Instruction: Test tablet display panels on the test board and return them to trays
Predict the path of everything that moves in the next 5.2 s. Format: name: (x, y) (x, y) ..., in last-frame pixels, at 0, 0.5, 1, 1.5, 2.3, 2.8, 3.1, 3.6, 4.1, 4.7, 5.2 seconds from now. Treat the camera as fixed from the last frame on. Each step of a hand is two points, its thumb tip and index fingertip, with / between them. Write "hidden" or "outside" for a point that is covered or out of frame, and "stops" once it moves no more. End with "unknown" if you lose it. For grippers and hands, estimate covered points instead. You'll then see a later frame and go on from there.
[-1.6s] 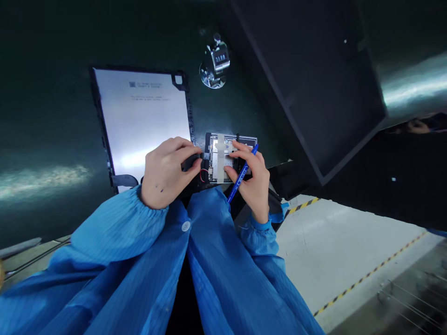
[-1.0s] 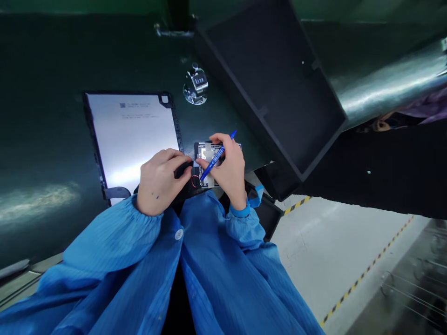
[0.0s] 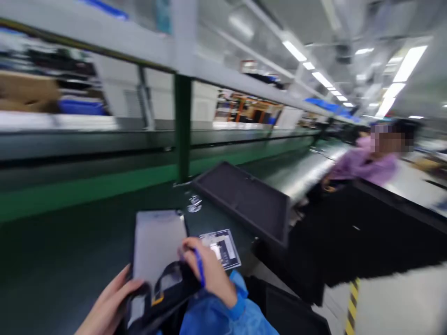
tablet display panel: (159, 261) (196, 245) (168, 246) (135, 268) (138, 267) (139, 266) (146, 260) (159, 249) (158, 248) (168, 253) (166, 254)
blue marker pen: (200, 267) (231, 241) (223, 245) (233, 242) (225, 247) (227, 246) (225, 247) (199, 255) (200, 256) (217, 221) (226, 255)
clear protective film: hidden hidden (169, 246) (135, 268) (138, 267) (139, 266) (146, 260) (159, 249) (159, 249) (168, 251) (169, 254)
left hand: (153, 260)/(148, 253) (197, 263)/(204, 232) (116, 261)/(143, 250) (91, 290)/(118, 277) (95, 283)/(117, 273) (95, 282)/(119, 272) unknown
right hand: (186, 256)/(180, 250) (206, 234)/(203, 224) (198, 242)/(193, 232) (221, 232)/(220, 231) (215, 237)/(217, 245) (217, 235)/(218, 244) (215, 236)/(218, 243) (180, 259)/(197, 217) (178, 262)/(197, 221) (199, 209)/(203, 215) (205, 253)/(208, 252)

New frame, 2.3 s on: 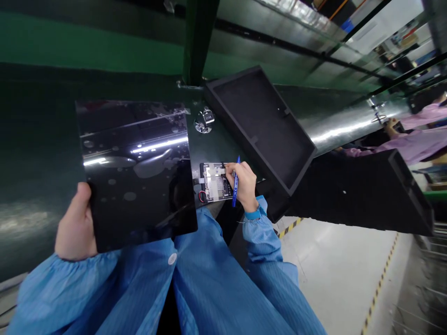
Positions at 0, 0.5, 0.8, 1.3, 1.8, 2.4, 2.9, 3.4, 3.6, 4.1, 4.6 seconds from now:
tablet display panel: (138, 175) (140, 174) (146, 172) (160, 167) (160, 166) (172, 174) (171, 174) (178, 185) (184, 187) (178, 197) (179, 197)
blue marker pen: (236, 182) (238, 183) (236, 183) (214, 190) (215, 192) (243, 155) (260, 210) (233, 161) (236, 134) (199, 136) (171, 139)
clear protective film: (138, 175) (140, 174) (147, 172) (161, 167) (161, 166) (173, 173) (174, 178) (175, 181) (160, 173) (111, 174) (54, 158)
right hand: (228, 170)/(227, 178) (230, 169)/(229, 178) (227, 169)/(229, 177) (189, 188)/(219, 143) (185, 189)/(217, 147) (224, 131)/(225, 142) (227, 196)/(230, 195) (177, 155)/(200, 171) (173, 152)/(176, 94) (167, 143)/(166, 65) (137, 155)/(144, 82)

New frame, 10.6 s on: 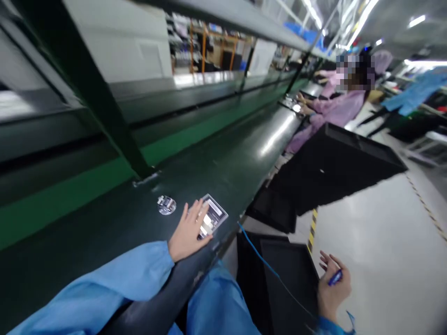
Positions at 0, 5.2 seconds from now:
blue marker pen: (335, 277) (202, 136)
test circuit board: (209, 216) (135, 191)
right hand: (328, 258)/(326, 255) (165, 116)/(186, 112)

